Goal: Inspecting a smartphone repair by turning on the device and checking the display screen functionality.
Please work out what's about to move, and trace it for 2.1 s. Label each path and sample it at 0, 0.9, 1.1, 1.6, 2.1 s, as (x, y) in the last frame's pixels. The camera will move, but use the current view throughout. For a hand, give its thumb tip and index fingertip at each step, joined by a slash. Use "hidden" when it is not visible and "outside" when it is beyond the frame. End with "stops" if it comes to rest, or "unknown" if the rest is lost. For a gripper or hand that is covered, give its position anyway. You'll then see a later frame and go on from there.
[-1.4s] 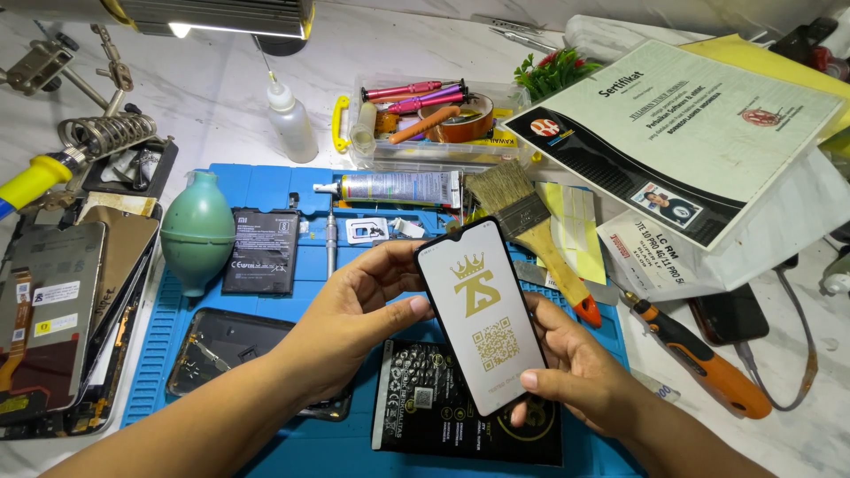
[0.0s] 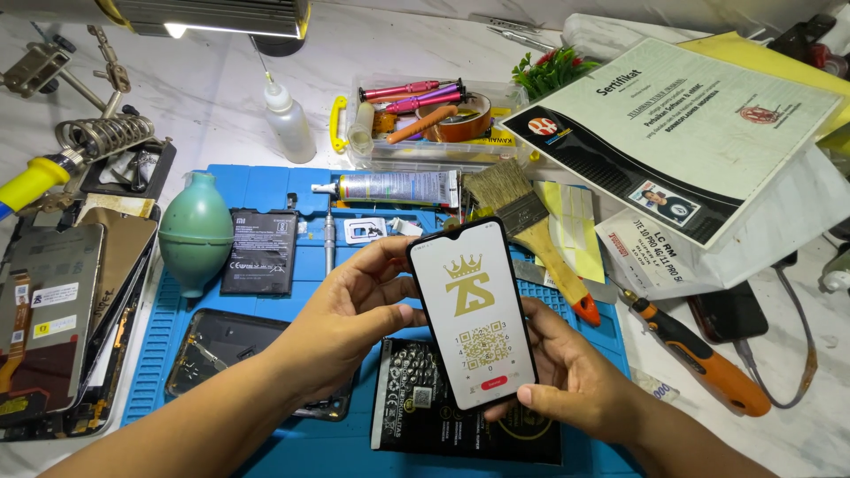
black smartphone with gold crown logo on screen: (473, 316) (502, 326) stops
left hand: (416, 312)/(426, 248) (428, 362)/(466, 287) stops
right hand: (514, 389)/(494, 313) (515, 359)/(498, 311) (512, 354)/(497, 311) (517, 356)/(499, 307) (511, 363)/(497, 311)

